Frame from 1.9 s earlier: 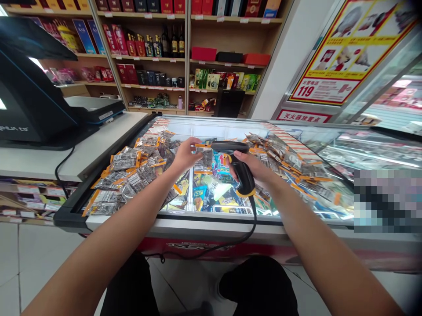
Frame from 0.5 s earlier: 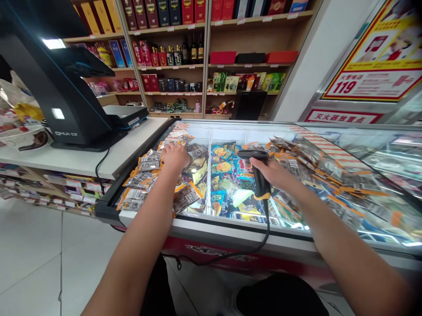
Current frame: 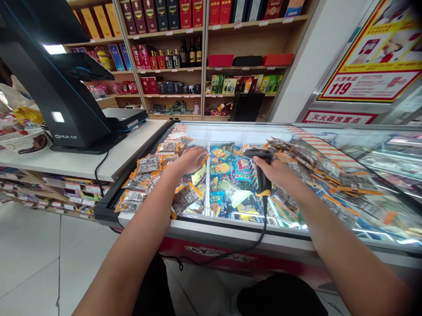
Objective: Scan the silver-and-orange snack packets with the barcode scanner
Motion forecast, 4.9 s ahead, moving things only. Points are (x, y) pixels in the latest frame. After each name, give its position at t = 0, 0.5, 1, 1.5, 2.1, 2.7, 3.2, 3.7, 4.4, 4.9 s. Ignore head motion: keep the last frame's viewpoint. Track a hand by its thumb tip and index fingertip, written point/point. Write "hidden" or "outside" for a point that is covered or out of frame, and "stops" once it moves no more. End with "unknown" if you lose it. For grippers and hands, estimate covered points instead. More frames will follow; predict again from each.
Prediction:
black and yellow barcode scanner: (262, 168) (259, 176) (261, 178) (258, 176) (255, 171) (259, 166) (258, 172) (263, 170) (256, 172) (258, 176)
silver-and-orange snack packet: (202, 159) (215, 167) (214, 167) (217, 168) hidden hidden hidden hidden hidden hidden
silver-and-orange snack packet: hidden hidden hidden hidden (178, 158) (201, 158) (216, 154) (218, 153) hidden hidden
silver-and-orange snack packet: (185, 198) (185, 198) (185, 198) (185, 198) (185, 198) (185, 198) (185, 198) (185, 198) (191, 198) (207, 159)
left hand: (198, 162)/(208, 154) (214, 174)/(214, 166) (215, 175)/(216, 164) (221, 176)/(222, 167) (183, 164)/(182, 158) (199, 161)/(196, 155) (213, 161)/(210, 156) (218, 164)/(213, 158) (196, 195)/(197, 186) (205, 149)/(201, 147)
right hand: (253, 157)/(257, 171) (245, 164)/(251, 177) (246, 167)/(250, 182) (247, 164)/(247, 178) (246, 158)/(246, 170) (253, 154)/(251, 163) (250, 157)/(246, 171) (257, 154)/(250, 170) (246, 158)/(245, 171) (249, 163)/(245, 174)

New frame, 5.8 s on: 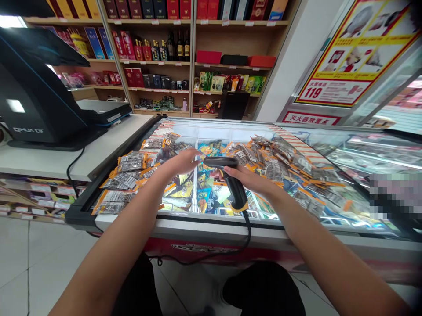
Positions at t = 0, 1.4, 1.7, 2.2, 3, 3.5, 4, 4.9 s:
black and yellow barcode scanner: (231, 177) (240, 166) (238, 172) (239, 170) (231, 171) (236, 168) (239, 181) (233, 174)
silver-and-orange snack packet: hidden (201, 146) (196, 142) (211, 157) hidden hidden hidden hidden
left hand: (198, 161)/(203, 158) (195, 141)/(195, 139) (195, 139)/(192, 137) (209, 156)/(211, 153) unknown
right hand: (223, 166)/(217, 172) (231, 156)/(229, 164) (229, 161)/(228, 172) (232, 157)/(227, 168) (223, 162)/(221, 169) (228, 161)/(226, 170) (225, 176)/(230, 182) (223, 166)/(216, 168)

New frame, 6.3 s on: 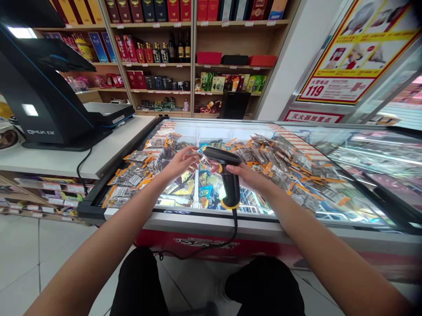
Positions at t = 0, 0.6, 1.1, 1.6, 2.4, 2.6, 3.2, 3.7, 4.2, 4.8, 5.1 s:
black and yellow barcode scanner: (228, 172) (237, 170) (238, 167) (231, 175) (236, 166) (236, 176) (234, 172) (233, 171) (235, 169) (235, 175) (234, 178)
silver-and-orange snack packet: hidden hidden hidden (148, 161) (191, 164) (196, 166) (206, 172) hidden hidden hidden hidden
silver-and-orange snack packet: hidden hidden hidden hidden hidden hidden hidden (144, 161) (186, 161) (193, 166) (198, 166)
left hand: (199, 157)/(201, 150) (195, 156)/(193, 146) (204, 167)/(201, 153) (164, 159)/(154, 152) (192, 170)/(188, 157) (199, 174)/(193, 161) (209, 182)/(204, 165) (161, 159)/(151, 154) (184, 168)/(193, 164) (193, 170)/(194, 163) (193, 170)/(195, 164)
right hand: (224, 166)/(211, 162) (229, 162)/(226, 172) (232, 159)/(227, 170) (221, 168)/(217, 173) (227, 159)/(227, 165) (224, 164)/(225, 174) (223, 162)/(224, 174) (222, 161)/(222, 172) (225, 159)/(228, 170) (223, 164)/(226, 175) (221, 168)/(225, 179)

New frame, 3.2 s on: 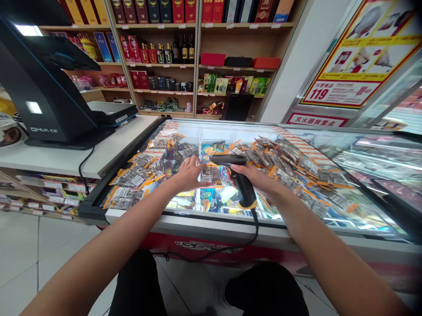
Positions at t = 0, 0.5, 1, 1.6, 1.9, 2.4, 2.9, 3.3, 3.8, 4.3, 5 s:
black and yellow barcode scanner: (239, 176) (238, 174) (240, 172) (240, 178) (238, 182) (230, 184) (237, 174) (237, 174) (237, 174) (236, 174) (236, 183)
silver-and-orange snack packet: hidden (146, 162) (189, 163) (196, 167) (201, 168) (211, 179) hidden hidden hidden hidden hidden
silver-and-orange snack packet: hidden hidden hidden hidden hidden hidden (150, 158) (153, 157) (186, 154) (188, 166) (193, 167)
left hand: (213, 185)/(208, 167) (163, 159)/(154, 154) (187, 169)/(196, 165) (196, 172)/(197, 165) (197, 172)/(198, 166) (197, 166)/(208, 160) (164, 162)/(165, 163) (164, 165)/(167, 164) (180, 163)/(186, 162) (188, 172)/(191, 160) (193, 171)/(196, 161)
right hand: (228, 165)/(228, 177) (227, 164)/(226, 174) (229, 162)/(232, 173) (228, 166)/(230, 178) (226, 171)/(229, 182) (221, 175)/(220, 184) (226, 165)/(229, 176) (227, 164)/(228, 175) (227, 164)/(227, 174) (227, 165)/(226, 173) (224, 173)/(227, 184)

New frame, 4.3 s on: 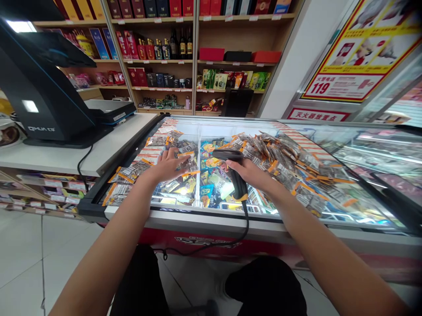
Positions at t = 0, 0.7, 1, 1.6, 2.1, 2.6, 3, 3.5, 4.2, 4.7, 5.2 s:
black and yellow barcode scanner: (235, 169) (234, 178) (235, 171) (231, 172) (233, 169) (247, 154) (249, 171) (260, 155) (257, 154) (240, 153) (233, 151)
silver-and-orange snack packet: (187, 163) (192, 164) (213, 168) hidden hidden hidden hidden hidden hidden hidden hidden
silver-and-orange snack packet: hidden hidden hidden hidden hidden (166, 178) (165, 179) (176, 183) (192, 180) (205, 160) (207, 160)
left hand: (187, 169)/(190, 157) (192, 168)/(194, 158) (201, 175)/(209, 165) (161, 163)/(155, 159) (165, 164)/(165, 160) (169, 163)/(174, 162) (168, 168)/(168, 165) (177, 172)/(181, 172) (193, 184)/(184, 176) (211, 161)/(202, 158) (203, 167)/(205, 154)
right hand: (225, 161)/(224, 169) (221, 169)/(226, 180) (227, 161)/(223, 172) (224, 162)/(227, 174) (226, 159)/(233, 171) (241, 146)/(245, 157) (241, 161)/(239, 174) (256, 143)/(252, 154) (252, 144)/(249, 153) (233, 143)/(233, 152) (228, 140)/(226, 148)

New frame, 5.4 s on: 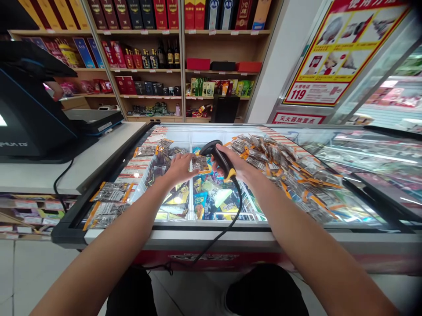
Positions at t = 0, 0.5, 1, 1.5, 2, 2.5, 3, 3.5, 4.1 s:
black and yellow barcode scanner: (222, 158) (220, 158) (221, 158) (212, 160) (228, 154) (226, 152) (219, 158) (218, 168) (214, 168)
silver-and-orange snack packet: hidden hidden hidden hidden (153, 153) (158, 153) (173, 159) (182, 172) (182, 171)
left hand: (199, 170)/(196, 158) (201, 175)/(198, 156) (201, 175)/(197, 155) (187, 165)/(190, 155) (157, 161)/(154, 156) (157, 159)/(160, 152) (176, 163)/(170, 159) (185, 165)/(182, 158) (178, 164)/(179, 162)

